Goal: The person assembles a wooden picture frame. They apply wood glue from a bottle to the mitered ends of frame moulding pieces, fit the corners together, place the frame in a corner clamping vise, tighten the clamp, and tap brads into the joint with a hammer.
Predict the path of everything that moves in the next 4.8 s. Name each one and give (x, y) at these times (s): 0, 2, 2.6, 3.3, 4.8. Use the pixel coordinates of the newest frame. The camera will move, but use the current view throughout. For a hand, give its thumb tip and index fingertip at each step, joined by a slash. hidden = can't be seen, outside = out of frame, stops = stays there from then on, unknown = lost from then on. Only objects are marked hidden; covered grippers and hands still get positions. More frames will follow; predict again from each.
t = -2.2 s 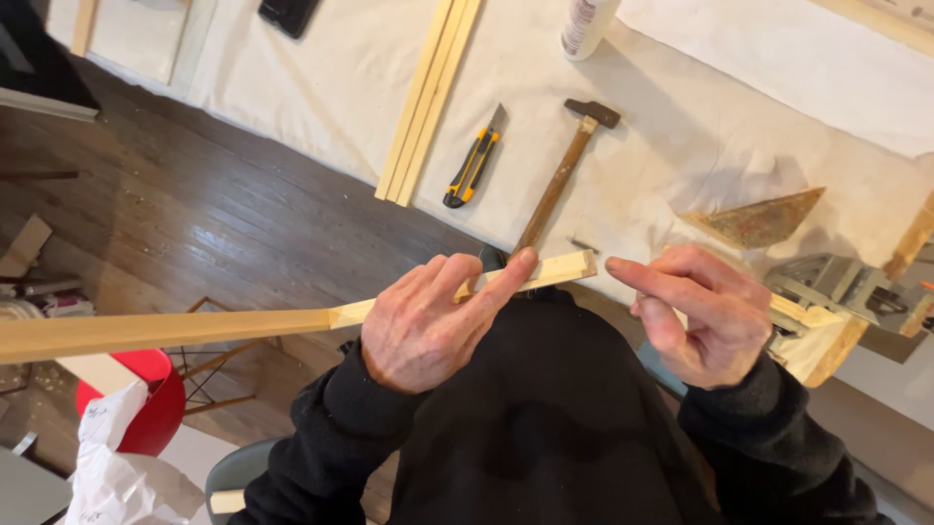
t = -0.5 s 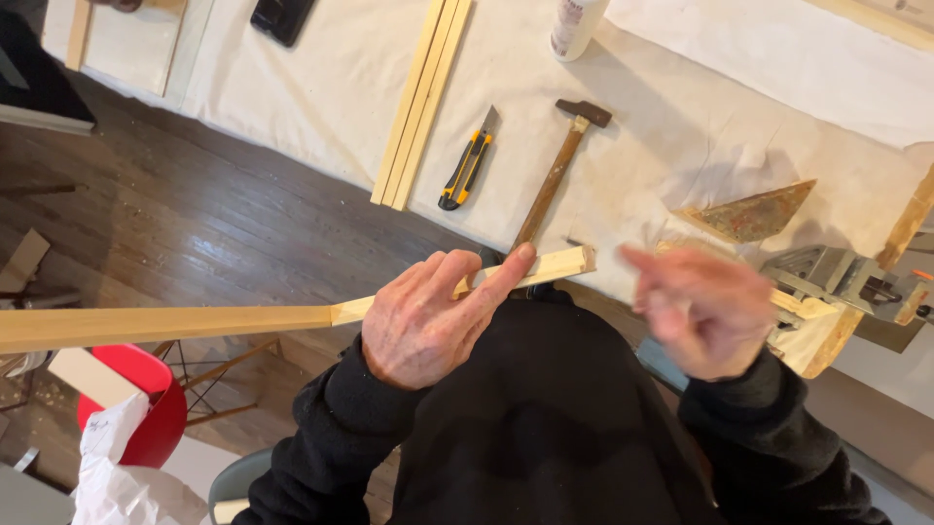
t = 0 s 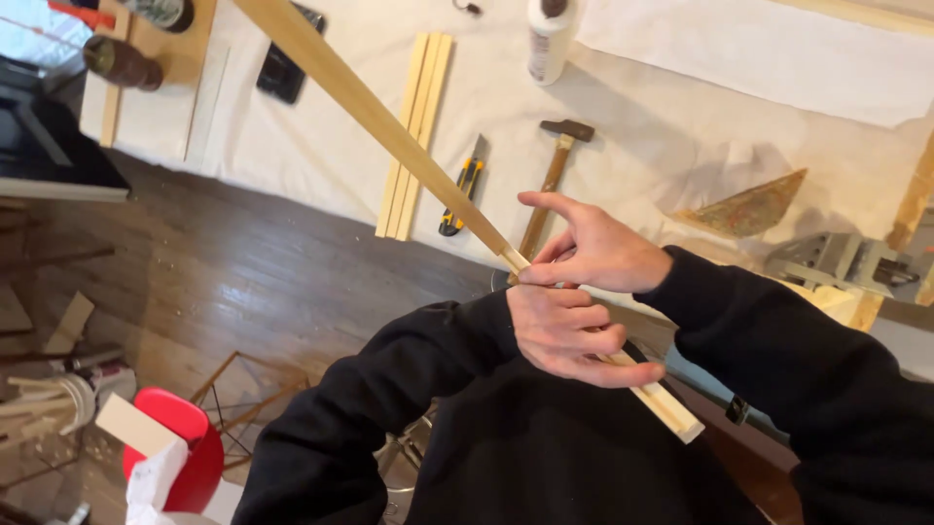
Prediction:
L-shaped wooden frame half: (445, 190) (790, 123) stops
L-shaped wooden frame half: (423, 146) (430, 140) (419, 140) (420, 133) (184, 398)
white wood glue bottle: (549, 36) (549, 36) (539, 54) (642, 144) hidden
left hand: (619, 332)/(656, 366) (430, 179)/(422, 148) (421, 174)/(410, 147) (425, 170)/(417, 142) (363, 272)/(344, 264)
right hand: (532, 275)/(521, 198) (836, 153)/(822, 150) (570, 49)/(517, 47) (688, 127)/(594, 143) (624, 194)/(680, 115)

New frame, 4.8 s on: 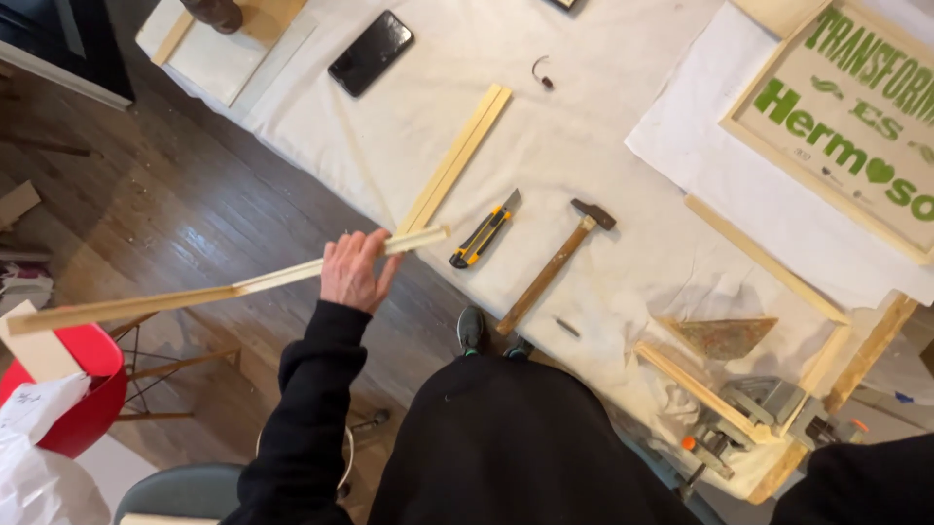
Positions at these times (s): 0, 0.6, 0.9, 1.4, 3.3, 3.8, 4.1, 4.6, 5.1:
L-shaped wooden frame half: (197, 298) (212, 339) (212, 339) (215, 325) (437, 310) (436, 299) (436, 298) (434, 296) (389, 307)
white wood glue bottle: hidden (763, 251) (701, 215) (686, 218) (516, 192) (506, 191) (499, 190) (486, 189) (562, 129)
left hand: (398, 251)/(384, 237) (443, 301)/(427, 269) (457, 311)/(442, 273) (465, 311)/(449, 273) (583, 307)/(592, 290) (580, 303)/(592, 292) (577, 297)/(588, 294) (580, 303)/(590, 294) (583, 328)/(573, 311)
right hand: (659, 281)/(732, 234) (792, 260)/(774, 211) (693, 232)/(713, 174) (669, 229)/(692, 194) (568, 185)/(579, 146) unknown

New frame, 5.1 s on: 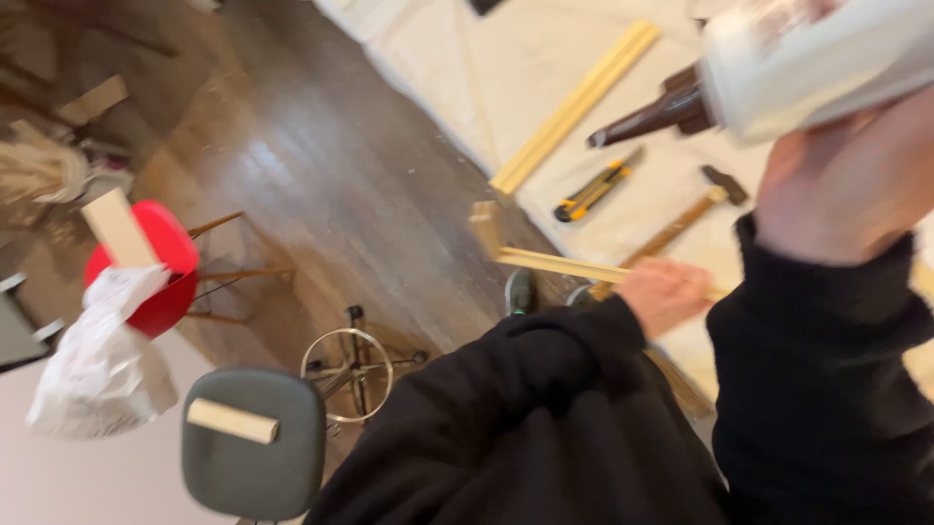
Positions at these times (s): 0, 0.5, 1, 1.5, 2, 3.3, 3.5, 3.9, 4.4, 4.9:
L-shaped wooden frame half: (492, 245) (352, 298) (361, 307) (393, 214) (408, 227) stops
white wood glue bottle: (817, 61) (840, 15) outside (809, 24) stops
left hand: (708, 307)/(700, 286) (576, 251)/(559, 225) (586, 237)/(567, 205) (633, 226)/(627, 183) (648, 248)/(643, 200) (654, 261)/(651, 210) stops
right hand: outside/(866, 40) (819, 47)/outside (762, 34)/(753, 13) (786, 241)/(768, 203) (816, 278)/(789, 247) (800, 276)/(774, 237) (800, 275)/(775, 238) (806, 277)/(779, 239) (814, 286)/(787, 250) (818, 291)/(790, 259)

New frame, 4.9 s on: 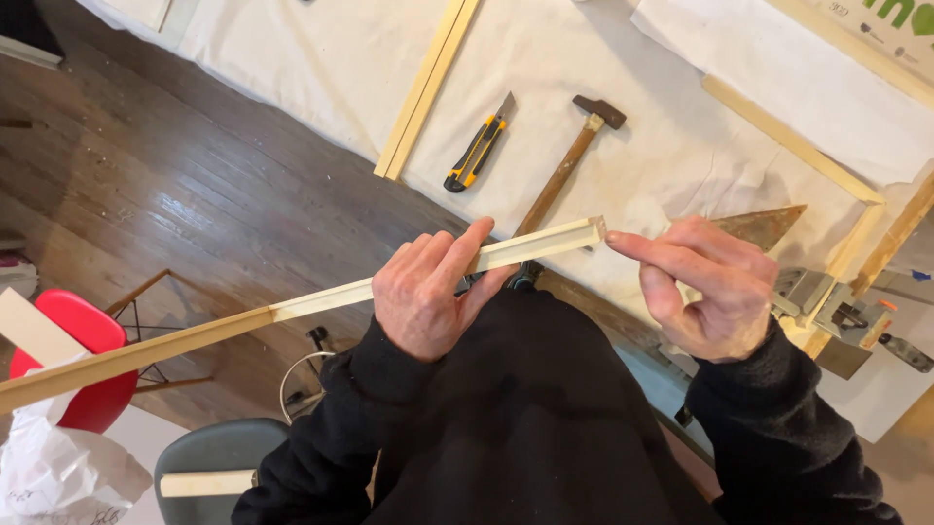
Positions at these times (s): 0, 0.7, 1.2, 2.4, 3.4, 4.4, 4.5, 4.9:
L-shaped wooden frame half: (215, 330) (212, 333) (234, 271) (321, 213) (255, 314) stops
left hand: (507, 267)/(486, 219) (506, 267)/(484, 218) (434, 223)/(424, 171) (509, 231)/(537, 161) (452, 263)/(504, 204) stops
right hand: (659, 255)/(623, 232) (635, 246)/(602, 214) (639, 200)/(637, 151) (529, 195)/(549, 136) (593, 216)/(575, 193) (599, 215)/(581, 192) (607, 219)/(590, 192) (611, 233)/(587, 211)

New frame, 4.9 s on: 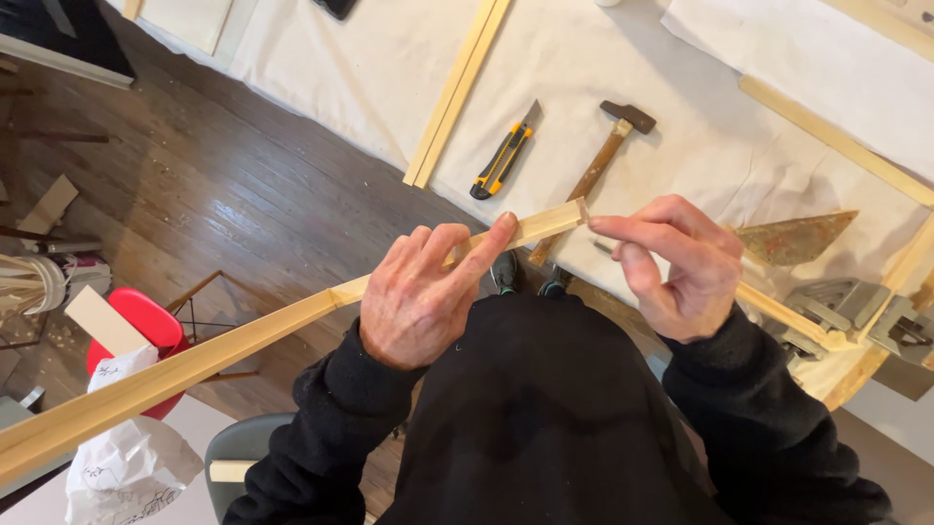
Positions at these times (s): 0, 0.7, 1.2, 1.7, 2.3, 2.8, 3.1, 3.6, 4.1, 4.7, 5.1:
L-shaped wooden frame half: (274, 325) (265, 320) (262, 324) (265, 322) (364, 276) (505, 276) (561, 298) (627, 337) outside hidden outside
left hand: (463, 271)/(506, 211) (470, 271)/(508, 210) (466, 270)/(506, 211) (470, 272)/(510, 215) (478, 260)/(521, 212) (482, 256)/(527, 226) (503, 267)/(556, 240) (528, 280)/(585, 257) (697, 370)/(822, 375) unknown
right hand: (630, 238)/(603, 216) (619, 240)/(591, 215) (642, 233)/(611, 210) (620, 226)/(595, 196) (672, 312)/(643, 291) (672, 295)/(657, 260) (674, 290)/(662, 256) (620, 272)/(596, 248) (630, 365)/(630, 372) outside outside

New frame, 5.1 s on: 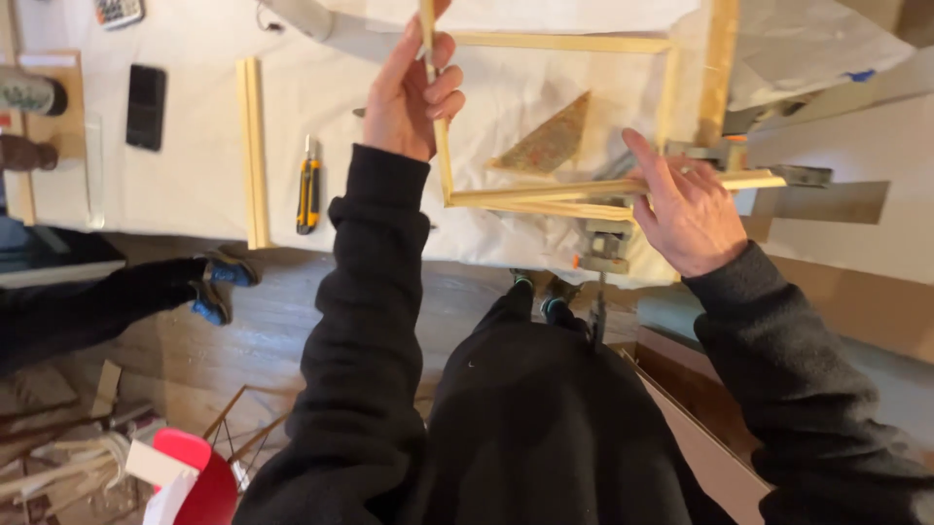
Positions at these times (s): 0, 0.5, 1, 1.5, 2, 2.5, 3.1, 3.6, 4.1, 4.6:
L-shaped wooden frame half: (606, 44) (606, 44) (606, 44) (606, 44) (703, 83) (701, 82) (700, 86) (698, 86) (686, 88) (686, 88)
L-shaped wooden frame half: (518, 194) (520, 160) (525, 141) (501, 164) (585, 133) (585, 133) (585, 133) (585, 133) (506, 154) (493, 156)
stained triangular plate: (553, 143) (553, 143) (553, 143) (553, 143) (585, 132) (671, 144) (671, 153) (671, 149) (635, 159) (622, 167)
left hand: (410, 28)/(437, 10) (441, 90)/(442, 78) (450, 90)/(446, 80) (451, 100)/(438, 86) (560, 142)/(569, 127) (635, 152)/(648, 128) (635, 157)/(647, 133) (640, 153)/(650, 129) (523, 206)/(550, 183) (526, 213)/(554, 187)
right hand: (643, 200)/(634, 130) (572, 207)/(561, 160) (567, 198)/(561, 165) (722, 144)/(732, 119) (691, 129)/(719, 100) (689, 126)/(716, 95) (697, 123)/(723, 80) (700, 122)/(723, 83) (642, 197)/(613, 134) (639, 201)/(604, 139)

